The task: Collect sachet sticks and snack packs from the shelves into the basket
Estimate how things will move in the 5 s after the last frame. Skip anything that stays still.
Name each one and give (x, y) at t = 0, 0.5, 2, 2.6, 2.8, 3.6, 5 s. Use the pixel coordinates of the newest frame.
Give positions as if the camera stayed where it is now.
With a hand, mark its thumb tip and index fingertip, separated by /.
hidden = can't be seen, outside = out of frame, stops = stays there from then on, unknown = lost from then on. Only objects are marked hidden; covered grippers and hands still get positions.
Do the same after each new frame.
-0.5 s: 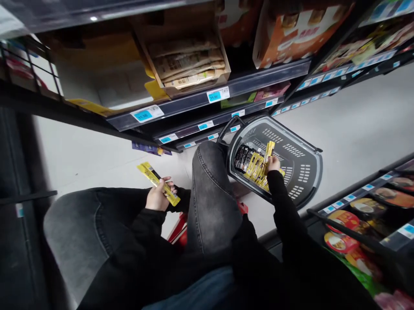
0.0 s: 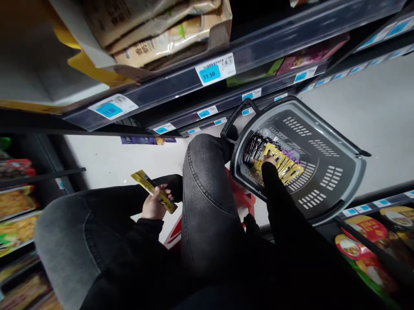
yellow sachet stick: (154, 191) (162, 189) hidden (278, 164) hidden hidden hidden
bunch of beige sachet sticks: (162, 34) (162, 34) (162, 34) (162, 34) (162, 34) (133, 9) (129, 216)
left hand: (161, 184)/(166, 186) (171, 183)/(173, 185) (231, 183)/(225, 164) (230, 183)/(226, 165) (231, 184)/(227, 168) (221, 200)/(221, 184) (124, 236)/(144, 212)

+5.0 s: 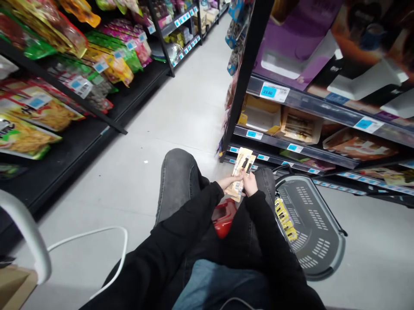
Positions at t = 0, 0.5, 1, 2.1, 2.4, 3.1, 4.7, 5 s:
bunch of beige sachet sticks: (240, 173) (241, 172) (242, 172) (245, 171) (247, 172) (247, 175) (283, 185) (284, 185)
beige sachet stick: hidden hidden hidden hidden hidden (256, 176) hidden (273, 196)
left hand: (246, 177)/(247, 176) (248, 187)/(247, 178) (249, 189)/(247, 178) (247, 177)/(244, 170) (247, 178)/(243, 171) (246, 175)/(245, 172) (292, 190)/(287, 186) (291, 190)/(288, 187)
right hand: (242, 169)/(240, 169) (246, 173)/(246, 168) (243, 175)/(246, 170) (248, 172)/(250, 169) stops

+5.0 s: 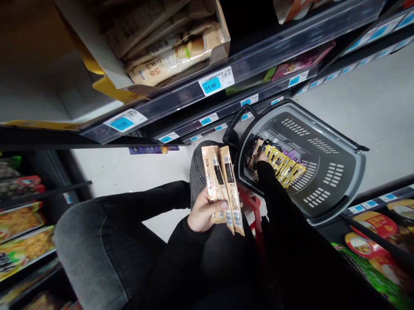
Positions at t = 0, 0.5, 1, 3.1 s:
beige sachet stick: (257, 152) (253, 150) (258, 151) (266, 159)
left hand: (228, 205)/(229, 190) (230, 204)/(229, 190) (229, 203)/(228, 188) (236, 201)/(233, 187)
right hand: (255, 155)/(256, 154) (249, 154)/(253, 152) (251, 156)/(253, 155) (258, 164)/(259, 166)

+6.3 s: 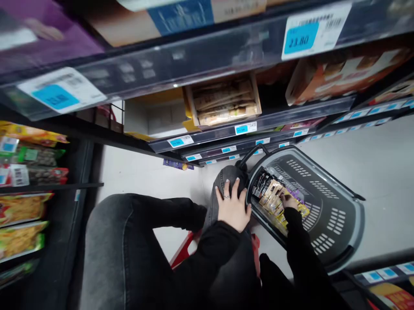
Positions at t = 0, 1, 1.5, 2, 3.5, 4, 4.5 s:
bunch of beige sachet sticks: (223, 108) (228, 110) (220, 134) (164, 248) (236, 203) (249, 191) (259, 196)
left hand: (249, 204)/(246, 189) (237, 213)/(238, 199) (188, 215)/(198, 207) (152, 276)/(173, 283) (248, 239)/(246, 223) (262, 216)/(260, 214) (270, 222)/(265, 214)

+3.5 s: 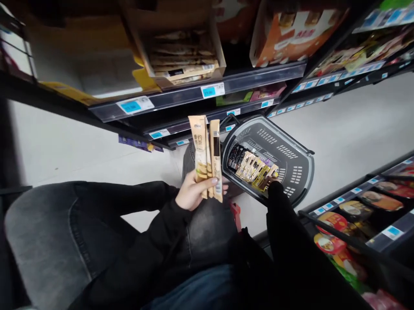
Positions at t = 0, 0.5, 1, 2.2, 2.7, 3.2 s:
bunch of beige sachet sticks: (206, 158) (221, 146) (231, 154) (230, 152) (231, 152) (239, 155)
left hand: (219, 181)/(218, 174) (232, 165)/(231, 167) (240, 171)/(237, 169) (242, 170)/(237, 168) (242, 171)/(237, 168) (246, 169)/(240, 168)

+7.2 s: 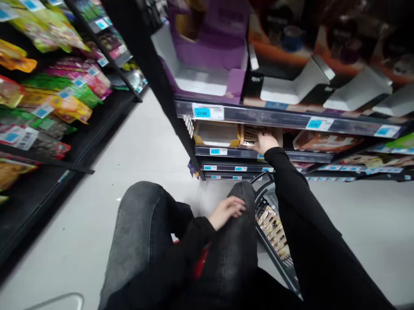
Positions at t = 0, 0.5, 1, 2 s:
bunch of beige sachet sticks: (255, 137) (257, 139) (243, 154) (200, 199)
left hand: (241, 208)/(242, 208) (198, 191)/(200, 190) (202, 195)/(204, 193) (196, 198)/(208, 186)

